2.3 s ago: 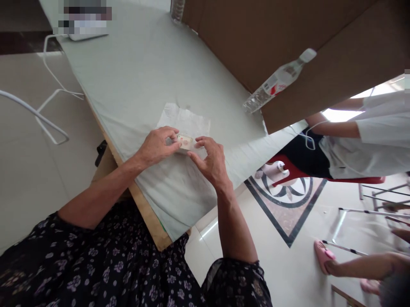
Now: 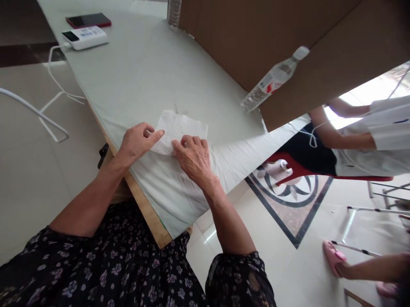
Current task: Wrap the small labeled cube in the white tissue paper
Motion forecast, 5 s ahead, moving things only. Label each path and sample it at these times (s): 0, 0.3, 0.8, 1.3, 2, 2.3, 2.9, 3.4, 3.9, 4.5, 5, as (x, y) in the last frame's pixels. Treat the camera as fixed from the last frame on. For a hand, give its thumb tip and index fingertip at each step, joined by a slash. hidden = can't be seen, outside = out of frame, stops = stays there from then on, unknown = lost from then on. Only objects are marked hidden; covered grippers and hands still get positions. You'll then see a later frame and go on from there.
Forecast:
small labeled cube: hidden hidden hidden hidden hidden (178, 148) (183, 148) (187, 149) hidden hidden hidden
white tissue paper: (179, 132) (180, 132) (188, 131) (191, 133) (190, 134) (188, 135) (192, 137) (193, 137) (189, 133) stops
left hand: (161, 133)/(154, 134) (164, 141)/(152, 140) (172, 138)/(165, 140) (179, 150)/(183, 151) (173, 151)/(182, 137) (165, 150)/(173, 142) (179, 148)/(185, 145) (181, 149)/(186, 146) (182, 150)/(186, 150) (181, 145)/(180, 139) (183, 148)/(185, 139)
right hand: (177, 148)/(174, 147) (176, 148)/(175, 148) (176, 148)/(174, 142) (185, 156)/(179, 143) (186, 153)/(180, 149) (186, 152)/(181, 149) (205, 151)/(214, 146) (200, 146)/(212, 141) (191, 142)/(202, 129) (192, 153)/(189, 131) (193, 133)/(199, 131)

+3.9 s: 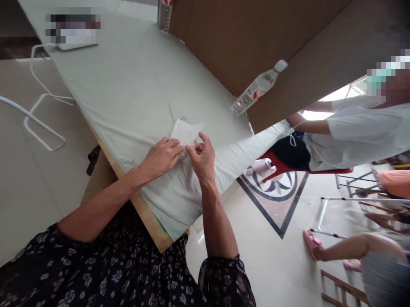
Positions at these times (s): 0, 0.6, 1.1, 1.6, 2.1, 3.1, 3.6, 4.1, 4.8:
white tissue paper: (185, 136) (182, 137) (183, 138) (183, 134) (185, 141) (179, 147) (181, 146) stops
left hand: (179, 153)/(182, 152) (178, 148)/(177, 142) (179, 150)/(181, 142) (180, 151)/(182, 146) (179, 150)/(175, 135) (177, 150)/(177, 146) (177, 147)/(174, 136) (175, 148)/(173, 149) (176, 150)/(176, 150)
right hand: (187, 145)/(197, 132) (188, 156)/(185, 135) (188, 136)/(193, 133) (185, 130)/(186, 132) (183, 136)/(182, 138) (178, 148)/(176, 151) (183, 156)/(194, 143) (186, 148)/(181, 149) (192, 146)/(192, 143)

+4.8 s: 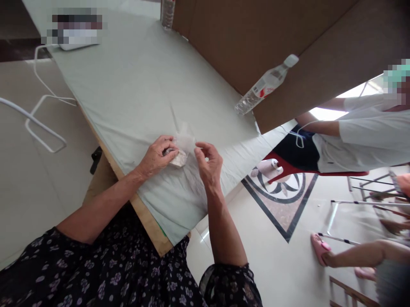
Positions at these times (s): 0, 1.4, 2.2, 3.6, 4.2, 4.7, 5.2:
small labeled cube: (179, 159) (176, 158) (172, 151) (176, 149) (181, 148) (179, 149) (185, 155)
white tissue paper: (183, 145) (177, 152) (172, 150) (177, 149) (181, 148) (179, 148) (188, 145)
left hand: (176, 150)/(176, 151) (177, 157)/(180, 147) (171, 144)/(174, 140) (174, 154)/(176, 130) (177, 153)/(174, 130) (178, 150)/(177, 132) (183, 158)/(184, 138)
right hand: (193, 146)/(193, 143) (183, 147)/(182, 143) (173, 149)/(171, 145) (175, 156)/(182, 136) (191, 146)/(186, 144) (184, 140)/(180, 144) (198, 110)/(195, 114)

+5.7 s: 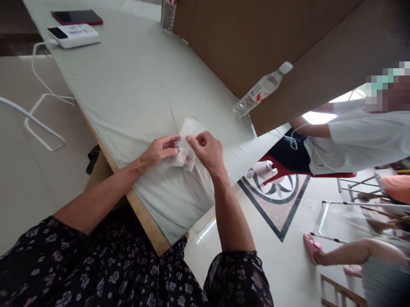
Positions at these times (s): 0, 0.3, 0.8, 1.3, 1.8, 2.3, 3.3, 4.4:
small labeled cube: (184, 158) (185, 158) (184, 149) (184, 149) (184, 149) (195, 149) (223, 152) (204, 149)
white tissue paper: (186, 144) (188, 143) (183, 144) (187, 135) (183, 148) (180, 144) stops
left hand: (179, 151)/(182, 140) (181, 153)/(177, 142) (155, 133)/(155, 133) (177, 148)/(181, 141) (170, 157)/(169, 155) (167, 165)/(171, 156) (169, 146)/(172, 133) (168, 163)/(170, 141)
right hand: (188, 136)/(195, 142) (199, 142)/(198, 147) (208, 139)/(210, 135) (194, 136)/(188, 135) (190, 174)/(186, 179) (191, 151)/(194, 140) (179, 167)/(186, 151) (196, 154)/(200, 140)

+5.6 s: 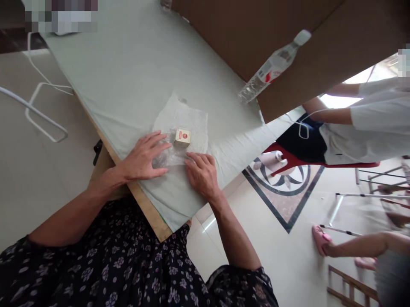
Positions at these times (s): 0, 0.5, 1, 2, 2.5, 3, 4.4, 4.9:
white tissue paper: (181, 132) (186, 124) (187, 131) (181, 129) (184, 130) (191, 132) (185, 128) (186, 131)
left hand: (166, 168)/(172, 146) (179, 134)/(175, 137) (175, 140)/(171, 143) (160, 137)/(154, 126) (164, 136)/(158, 139) (169, 146)/(178, 146) (180, 147)/(186, 137) (184, 148)/(184, 135)
right hand: (188, 168)/(182, 164) (191, 133)/(192, 137) (186, 140)/(187, 144) (175, 147)/(173, 145) (175, 147)/(174, 146) (177, 155)/(176, 151) (185, 146)/(188, 128) (191, 151)/(189, 129)

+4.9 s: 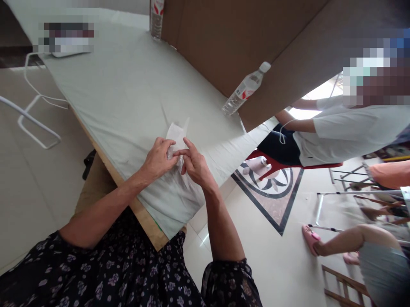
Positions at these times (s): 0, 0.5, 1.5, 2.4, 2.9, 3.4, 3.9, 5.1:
white tissue paper: (177, 140) (177, 142) (178, 140) (177, 140) (176, 149) (172, 161) (169, 157) (170, 152)
left hand: (176, 155)/(175, 144) (175, 158)/(179, 140) (174, 157)/(183, 152) (172, 158)/(178, 151) (172, 157)/(172, 145) (168, 156)/(171, 146) (164, 156)/(164, 152) (168, 152)/(167, 135)
right hand: (183, 158)/(179, 138) (179, 137)/(185, 138) (173, 130)/(182, 137) (175, 130)/(181, 136) (176, 139)/(175, 146) (173, 164)/(166, 152) (176, 160)/(165, 149) (176, 145)/(175, 140)

